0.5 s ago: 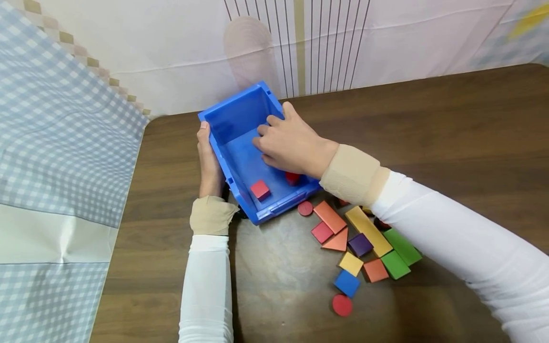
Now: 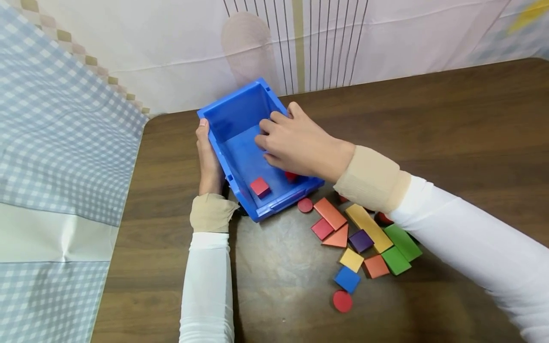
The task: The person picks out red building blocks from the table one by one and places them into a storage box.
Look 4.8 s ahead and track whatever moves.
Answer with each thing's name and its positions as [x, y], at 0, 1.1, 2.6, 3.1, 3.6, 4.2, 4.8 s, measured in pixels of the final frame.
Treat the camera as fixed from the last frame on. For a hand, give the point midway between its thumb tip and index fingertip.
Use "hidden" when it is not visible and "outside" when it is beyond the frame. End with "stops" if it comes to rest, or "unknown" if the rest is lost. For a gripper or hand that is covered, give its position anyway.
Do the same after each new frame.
right hand: [266, 150] [293, 170] [299, 195] [307, 205] [311, 221] [320, 219] [321, 221]

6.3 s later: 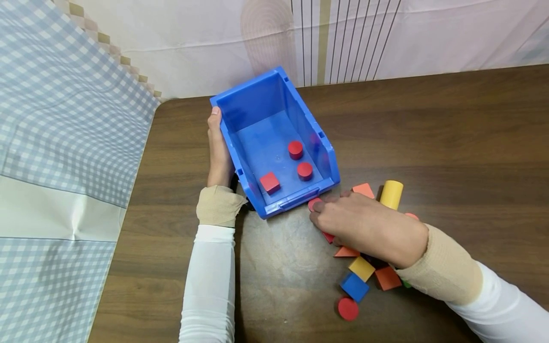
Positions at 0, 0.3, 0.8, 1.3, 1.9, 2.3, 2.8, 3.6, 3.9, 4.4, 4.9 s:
right hand: [339, 233] [338, 232] [335, 235] [332, 235] [329, 236] [329, 237] [326, 237] [328, 235] [330, 232] [326, 232] [322, 224]

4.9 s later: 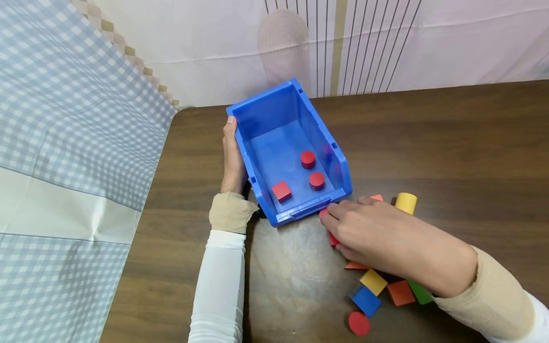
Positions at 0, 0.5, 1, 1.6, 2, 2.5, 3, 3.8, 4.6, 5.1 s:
red square block: [334, 239] [332, 230] [327, 225] [323, 217] [316, 209] [309, 202] [303, 198] [299, 192] [292, 187] hidden
right hand: [334, 233] [333, 231] [327, 229] [325, 216] [318, 207] [314, 201] [308, 195] [306, 190] [296, 181] [290, 175]

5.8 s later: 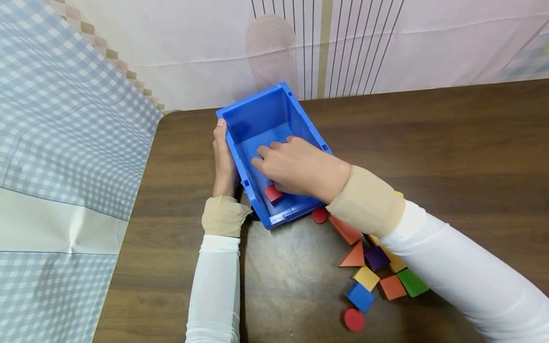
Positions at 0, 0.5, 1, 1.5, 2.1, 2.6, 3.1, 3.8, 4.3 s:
right hand: [269, 172] [263, 162] [261, 164] [262, 170] [262, 171] [264, 173] [265, 172] [272, 174] [273, 170]

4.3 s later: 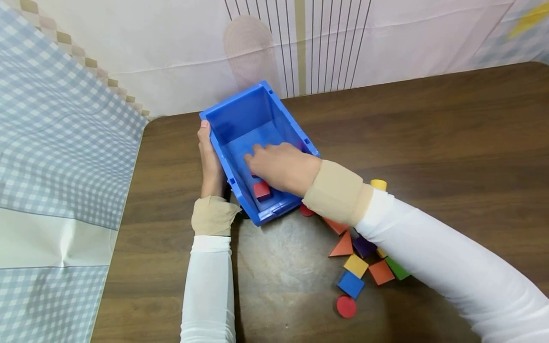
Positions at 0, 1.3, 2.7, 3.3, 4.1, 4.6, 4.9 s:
right hand: [258, 168] [286, 190] [312, 214] [315, 223] [314, 226] stops

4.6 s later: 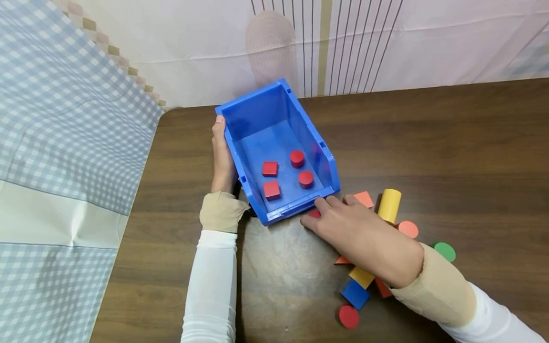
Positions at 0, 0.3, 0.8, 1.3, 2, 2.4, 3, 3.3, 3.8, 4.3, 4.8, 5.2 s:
red cylinder block: [315, 214] [313, 218] [309, 229] [308, 222] [308, 212] [307, 213] [304, 208] [302, 206] [306, 198] [299, 201] [300, 181] [290, 182]
right hand: [323, 233] [322, 232] [306, 233] [313, 222] [315, 224] [312, 228] [310, 219] [306, 217] [311, 211] [304, 200] [307, 191] [300, 181]

